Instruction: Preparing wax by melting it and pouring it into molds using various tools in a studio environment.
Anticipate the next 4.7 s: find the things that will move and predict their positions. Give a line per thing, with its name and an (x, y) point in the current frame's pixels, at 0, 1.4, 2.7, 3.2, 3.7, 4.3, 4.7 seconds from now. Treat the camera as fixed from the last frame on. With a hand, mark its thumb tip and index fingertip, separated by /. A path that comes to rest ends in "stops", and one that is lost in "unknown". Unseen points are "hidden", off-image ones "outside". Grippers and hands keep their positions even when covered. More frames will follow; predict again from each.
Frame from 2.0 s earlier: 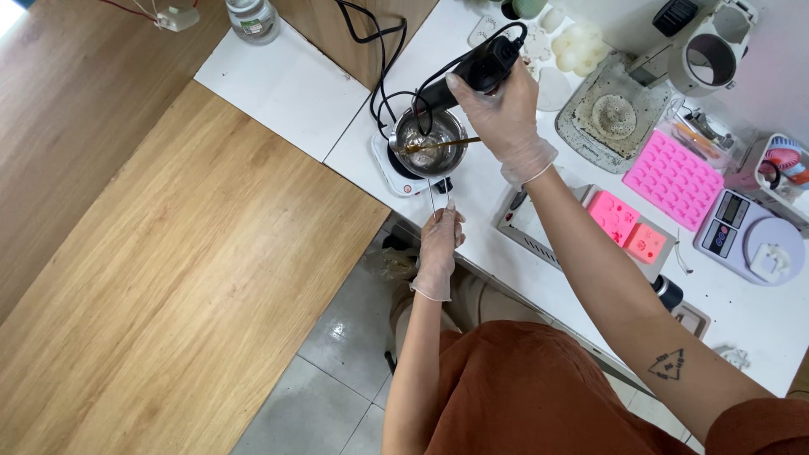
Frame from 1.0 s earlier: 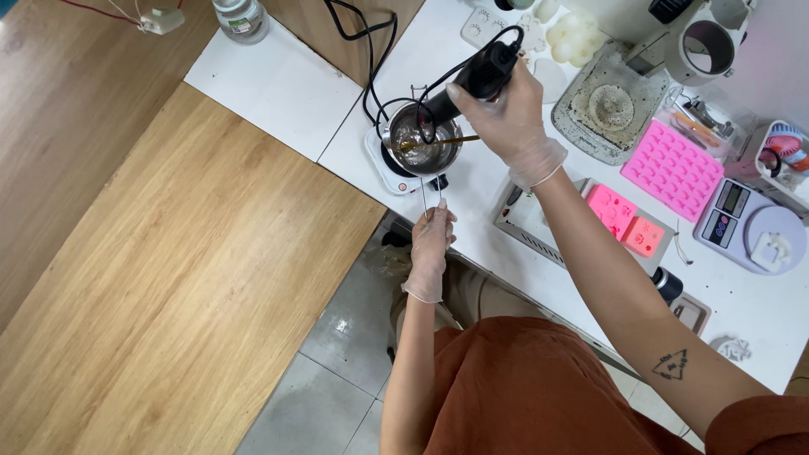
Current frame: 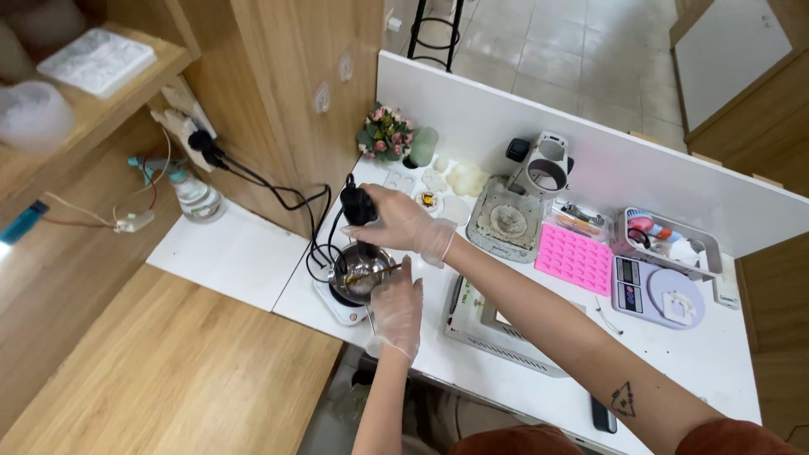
black heat gun with red nozzle: (359, 212) (347, 226) (345, 236) (346, 235) (347, 235) (351, 235) (379, 224)
gold stirring spoon: (372, 273) (348, 300) (354, 305) stops
left hand: (419, 281)/(402, 262) (344, 312)/(336, 302) (379, 326)/(390, 327) (381, 325)/(396, 324) (382, 325)/(396, 324) (377, 325)/(396, 325) (374, 326)/(395, 325)
right hand: (348, 233)/(359, 199) (337, 250)/(342, 209) (339, 258)/(341, 217) (341, 256)/(344, 211) (335, 253)/(335, 205) (339, 251)/(344, 214) (365, 221)/(379, 198)

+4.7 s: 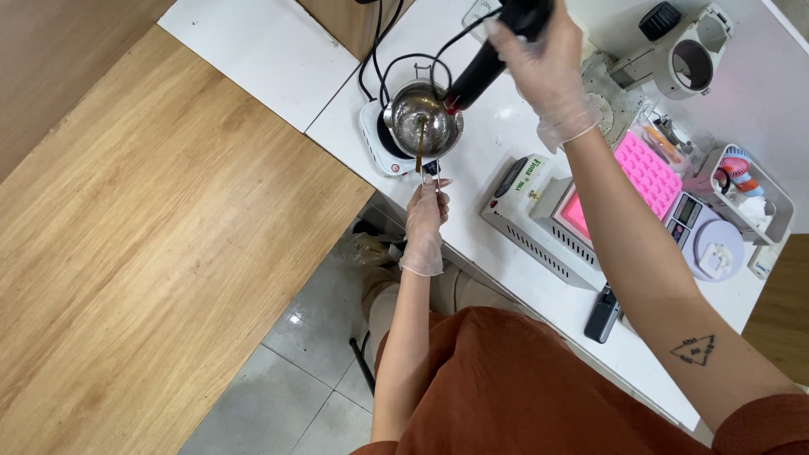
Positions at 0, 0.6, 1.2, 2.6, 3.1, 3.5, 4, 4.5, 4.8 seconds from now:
black heat gun with red nozzle: (498, 51) (550, 93) (536, 108) (642, 82) (559, 118) (547, 137) (536, 138) stops
steel melting pot with wire handle: (425, 120) (427, 122) (419, 118) (463, 119) stops
left hand: (428, 178)/(451, 184) (426, 182)/(448, 185) (419, 177)/(442, 184) (479, 104)/(467, 46) (423, 237)/(434, 227) (456, 220)/(468, 212) (469, 216)/(482, 213) stops
right hand: (485, 38)/(512, 12) (583, 57)/(591, 67) (577, 86)/(570, 101) (705, 55)/(651, 67) (605, 120)/(581, 135) (585, 120)/(582, 129) (570, 122)/(564, 133) stops

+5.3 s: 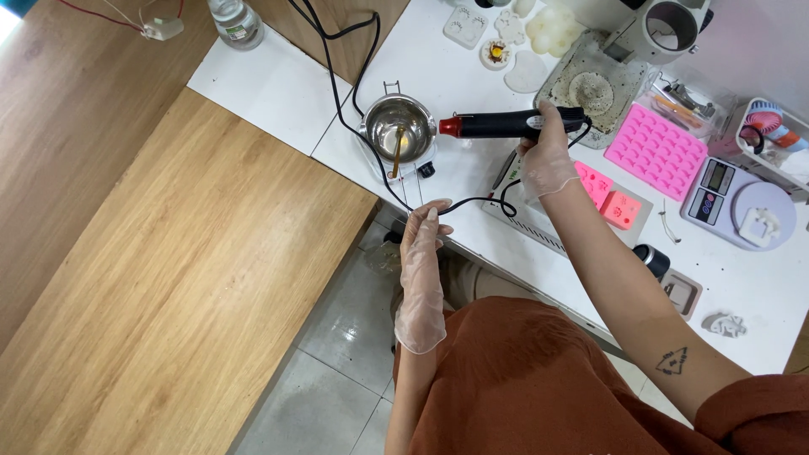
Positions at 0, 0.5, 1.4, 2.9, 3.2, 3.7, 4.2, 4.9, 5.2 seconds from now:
black heat gun with red nozzle: (512, 124) (511, 128) (515, 109) (516, 143) (515, 148) (509, 159) (503, 162) (498, 159) (502, 124)
right hand: (542, 100)/(537, 117) (541, 102)/(537, 116) (544, 83)/(545, 92) (542, 122)/(549, 126) (543, 134)/(547, 140) (540, 146)/(543, 152) (530, 147)/(540, 149) (519, 146)/(531, 146) (520, 110)/(532, 110)

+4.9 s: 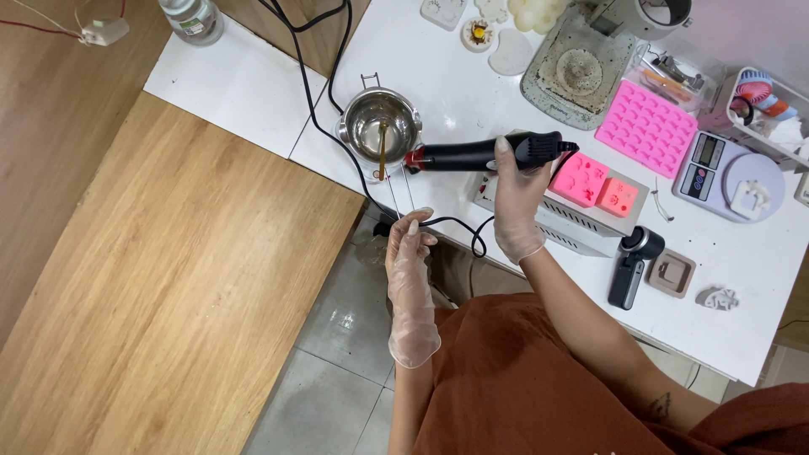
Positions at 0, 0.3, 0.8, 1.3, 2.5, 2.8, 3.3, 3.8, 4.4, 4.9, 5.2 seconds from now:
black heat gun with red nozzle: (483, 154) (486, 117) (440, 61) (361, 36) (392, 64) (436, 80) (384, 244) (387, 308) (386, 334) (366, 352) (360, 337)
left hand: (413, 223)/(423, 216) (413, 220)/(422, 212) (408, 213)/(420, 202) (395, 204)/(409, 196) (390, 221)/(402, 210) (394, 233)/(403, 220) (364, 245)/(368, 215) (365, 285)/(370, 251) (341, 309)/(363, 279) (304, 358)/(343, 301) (292, 347)/(339, 302)
right hand: (505, 141)/(517, 139) (505, 102)/(517, 100) (418, 65)/(449, 34) (355, 65)/outside (366, 87)/(387, 51) (419, 87)/(444, 61) (452, 220)/(421, 226) (437, 352)/(439, 325) (429, 383)/(440, 361) (427, 381)/(442, 347) (423, 367)/(427, 385)

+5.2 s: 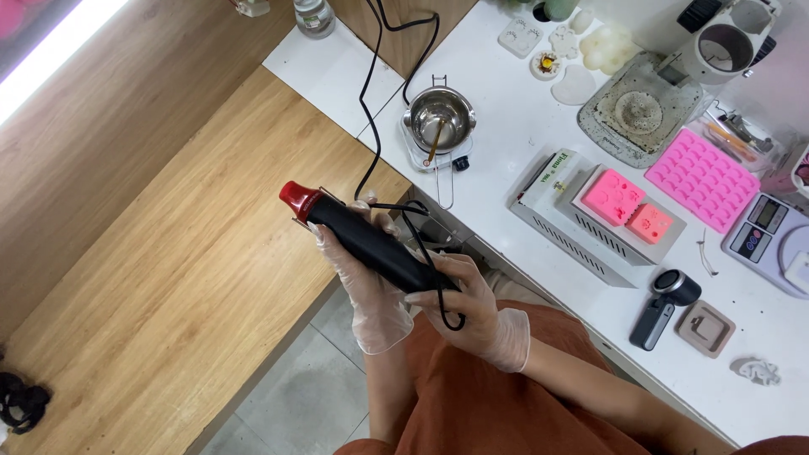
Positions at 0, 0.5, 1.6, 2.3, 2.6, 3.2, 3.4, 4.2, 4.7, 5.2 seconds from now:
black heat gun with red nozzle: (369, 245) (369, 240) (415, 223) (394, 222) (392, 230) (344, 224) (326, 222) (316, 194) stops
gold stirring spoon: (435, 142) (435, 142) (435, 142) (435, 142) (435, 142) (435, 142) (435, 142) (441, 115) (442, 124) (448, 135)
left hand: (315, 229)/(361, 215) (323, 223)/(353, 199) (378, 204)/(381, 198) (406, 205)/(398, 206) (406, 206)/(397, 206) (367, 204)/(344, 206) (349, 213)/(323, 203) (345, 175)/(326, 156) (409, 92)/(420, 96) (508, 79)/(524, 98)
right hand: (415, 299)/(413, 298) (416, 290)/(423, 253) (438, 258)/(415, 256) (423, 294)/(412, 277) (422, 301)/(411, 279) (434, 226)/(429, 202) (431, 180)/(430, 148) (454, 95)/(451, 107) (457, 98)/(453, 112) (480, 145)/(476, 139)

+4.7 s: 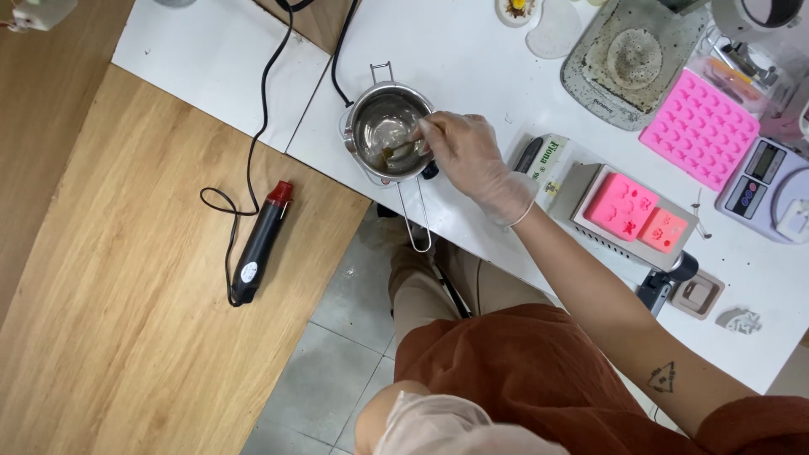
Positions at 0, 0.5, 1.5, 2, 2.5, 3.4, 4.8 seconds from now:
steel melting pot with wire handle: (391, 130) (391, 130) (391, 130) (391, 130) (391, 130) (390, 138) (569, 245)
gold stirring spoon: (407, 147) (416, 156) (415, 148) (415, 148) (415, 148) (415, 148) (529, 227)
left hand: (403, 290)/(415, 268) (580, 293)/(594, 284) (727, 286)/(715, 260) (656, 255)/(672, 207) (654, 257)/(675, 212) (394, 215)/(401, 209) (555, 323)/(551, 350)
right hand: (425, 120)/(420, 133) (465, 176)/(456, 162) (640, 275)/(675, 281) (639, 274)/(666, 276) (636, 277)/(660, 279) (650, 305)/(691, 293) (622, 279)/(606, 264)

